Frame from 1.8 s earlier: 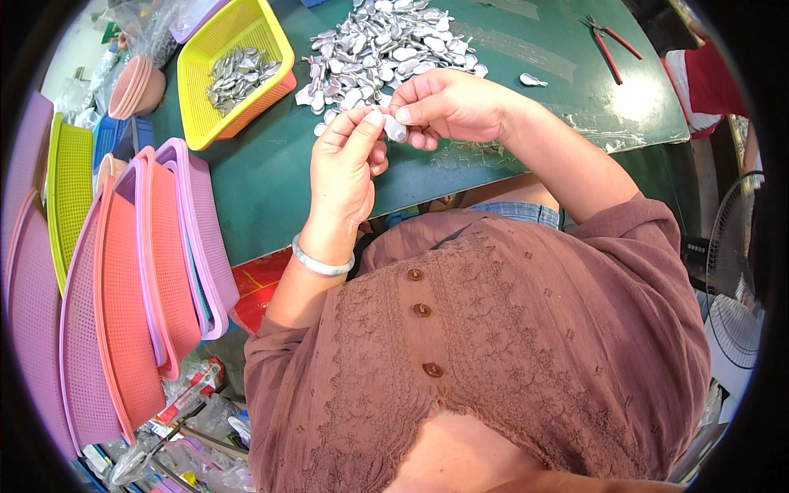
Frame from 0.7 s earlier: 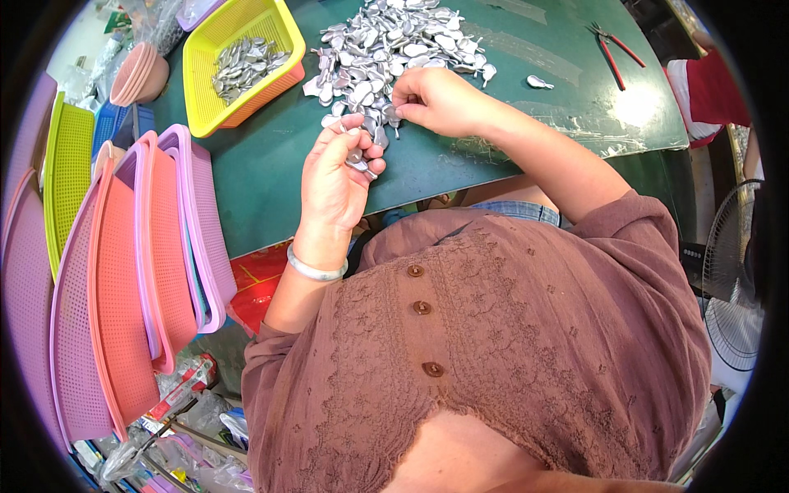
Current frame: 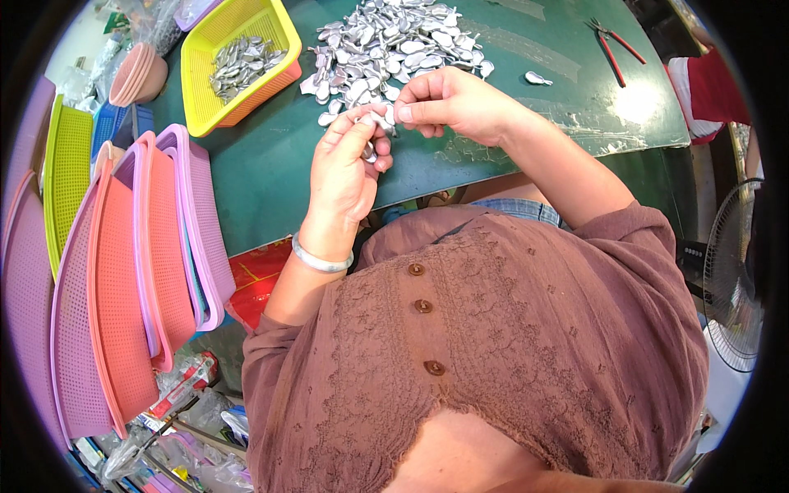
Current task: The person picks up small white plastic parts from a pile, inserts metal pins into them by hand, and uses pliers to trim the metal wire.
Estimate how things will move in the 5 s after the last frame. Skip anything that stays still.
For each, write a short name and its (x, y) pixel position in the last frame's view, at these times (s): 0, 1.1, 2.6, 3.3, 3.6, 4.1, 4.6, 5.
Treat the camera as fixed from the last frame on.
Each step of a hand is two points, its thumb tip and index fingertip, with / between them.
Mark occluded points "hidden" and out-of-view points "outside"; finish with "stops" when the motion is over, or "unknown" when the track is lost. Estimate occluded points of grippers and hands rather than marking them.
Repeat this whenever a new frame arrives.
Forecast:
small silvery teardrop part: hidden hidden hidden hidden (372, 125) (385, 129) (392, 128) (391, 123)
bunch of silvery teardrop parts: (369, 150) (355, 151) (368, 159) (333, 168) (342, 170) (363, 173) (369, 172) (354, 150)
left hand: (367, 117)/(375, 113) (358, 137)/(360, 108) (369, 114)/(375, 112) (328, 132)/(333, 125) (345, 129)/(352, 130) (370, 135)/(374, 133) (377, 133)/(380, 134) (378, 132)/(377, 123)
right hand: (399, 116)/(400, 120) (402, 110)/(403, 115) (401, 106)/(398, 117) (386, 115)/(377, 112) (397, 110)/(391, 105) (395, 114)/(386, 101) (391, 116)/(383, 108) (407, 107)/(384, 94)

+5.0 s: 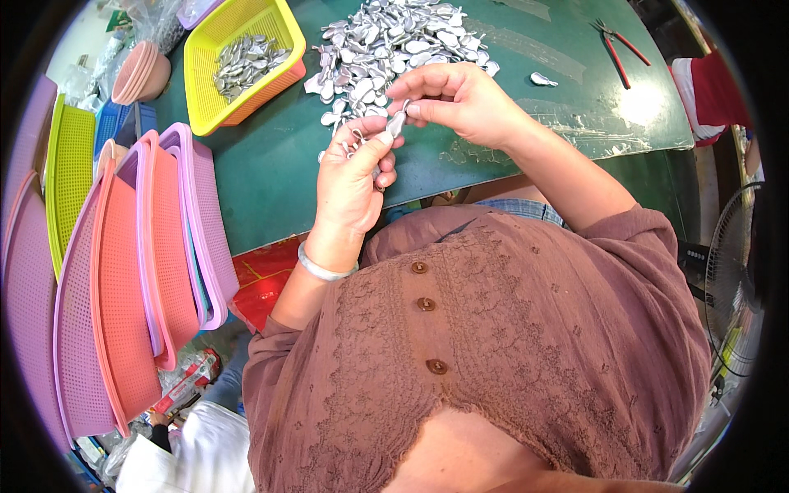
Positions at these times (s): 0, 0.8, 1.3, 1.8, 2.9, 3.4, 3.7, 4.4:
bunch of silvery teardrop parts: (359, 150) (327, 134) hidden hidden hidden hidden hidden hidden
small silvery teardrop part: hidden hidden hidden (384, 123) (386, 132) (378, 133) (361, 141) (339, 170)
left hand: (384, 133)/(382, 124) (326, 96)/(326, 100) (259, 74)/(248, 63) (364, 134)/(367, 128) (360, 123)/(369, 124) (354, 126)/(371, 118) (336, 132)/(352, 125) (332, 145)/(338, 134)
right hand: (412, 108)/(389, 94) (417, 113)/(394, 90) (391, 122)/(366, 109) (397, 125)/(391, 106) (399, 125)/(395, 127) (394, 143)/(390, 134) (400, 127)/(395, 116) (389, 142)/(397, 134)

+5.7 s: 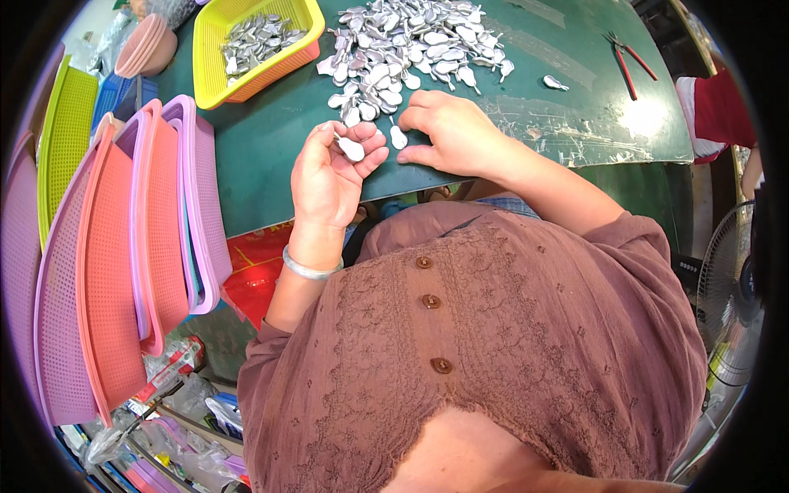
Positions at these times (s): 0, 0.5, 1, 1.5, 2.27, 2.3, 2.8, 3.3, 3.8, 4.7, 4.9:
small silvery teardrop part: (398, 137) (402, 128) (368, 143) hidden hidden hidden hidden hidden hidden hidden hidden
small silvery teardrop part: hidden hidden hidden hidden hidden hidden (390, 112) (369, 132) (346, 143) hidden hidden
bunch of silvery teardrop parts: hidden (356, 167) (358, 161) (361, 165) (341, 168) (341, 168) (364, 161) (356, 158) (344, 158) (347, 163) (356, 161)
left hand: (333, 124)/(346, 123) (360, 130)/(367, 126) (349, 128)/(366, 127) (359, 126)/(369, 119) (339, 132)/(343, 126) (340, 131)/(344, 126) (361, 119)/(372, 117) (342, 122)/(360, 116) (323, 128)/(340, 120) (344, 130)/(353, 125) (352, 123)/(364, 120)
right hand: (408, 152)/(410, 129) (411, 143)/(416, 126) (400, 107)/(398, 91) (408, 98)/(405, 107) (399, 106)/(398, 96) (400, 104)/(399, 95) (403, 103)/(399, 112) (403, 111)/(397, 106) (397, 114)/(394, 101) (393, 107)/(395, 115) (387, 115)/(388, 124)

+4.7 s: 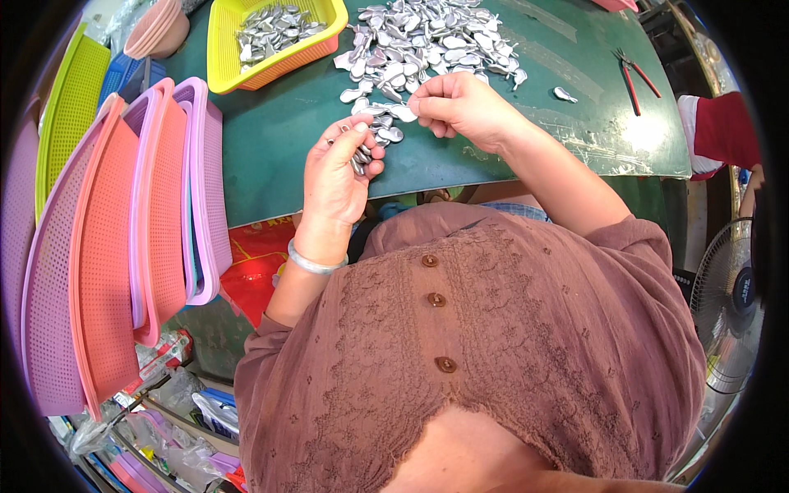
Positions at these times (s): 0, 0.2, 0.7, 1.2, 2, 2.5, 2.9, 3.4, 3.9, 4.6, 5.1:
small silvery teardrop part: (402, 112) (394, 120) (345, 148) hidden hidden hidden hidden hidden hidden hidden hidden
small silvery teardrop part: hidden hidden (393, 132) (395, 129) (360, 148) hidden hidden hidden hidden hidden hidden
small silvery teardrop part: hidden hidden hidden hidden hidden (379, 130) (385, 127) (367, 144) hidden hidden hidden
small silvery teardrop part: hidden hidden hidden hidden hidden hidden hidden hidden hidden (389, 104) (392, 123)
bunch of silvery teardrop parts: (360, 158) (370, 156) (342, 158) (357, 171) (352, 161) (366, 164) (366, 165) (355, 164) (374, 154) (355, 161) (373, 164)
left hand: (360, 124)/(368, 120) (369, 118)/(380, 116) (330, 130)/(343, 127) (361, 135)/(364, 133) (339, 134)/(353, 121) (359, 124)/(371, 126) (367, 132)/(373, 114) (349, 137)/(353, 127) (364, 119)/(371, 109) (341, 126)/(354, 123) (371, 124)/(379, 120)
right hand: (410, 106)/(411, 114) (405, 112)/(404, 122) (408, 142)/(406, 128) (408, 142)/(409, 126) (398, 114)/(397, 105) (407, 124)/(406, 116) (411, 136)/(401, 113) (405, 115)/(407, 103) (410, 104)/(407, 114) (407, 105)/(409, 101) (417, 121)/(417, 114)

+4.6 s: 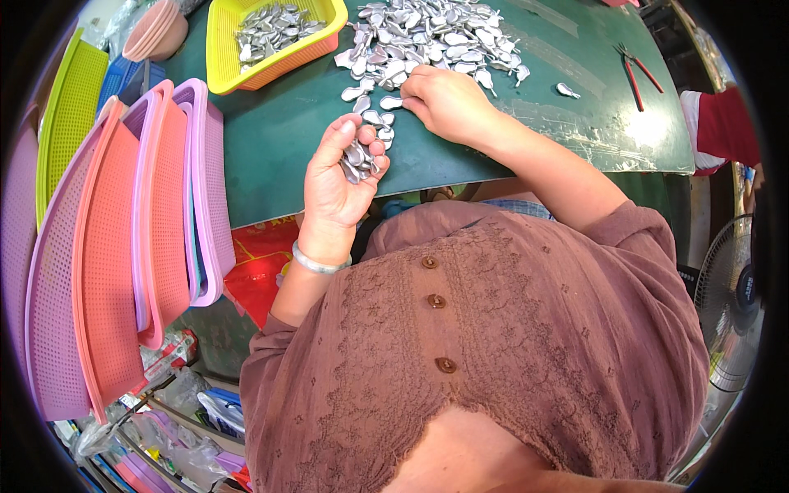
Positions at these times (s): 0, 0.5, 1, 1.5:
small silvery teardrop part: (391, 102) (393, 121) stops
bunch of silvery teardrop parts: (357, 160) (375, 163) stops
left hand: (342, 126)/(355, 122) (373, 123)/(381, 119) (376, 127)/(383, 121) (379, 128)/(383, 120)
right hand: (408, 103)/(410, 99) (419, 119)/(419, 112) (422, 121)/(423, 113) (421, 129)/(425, 121)

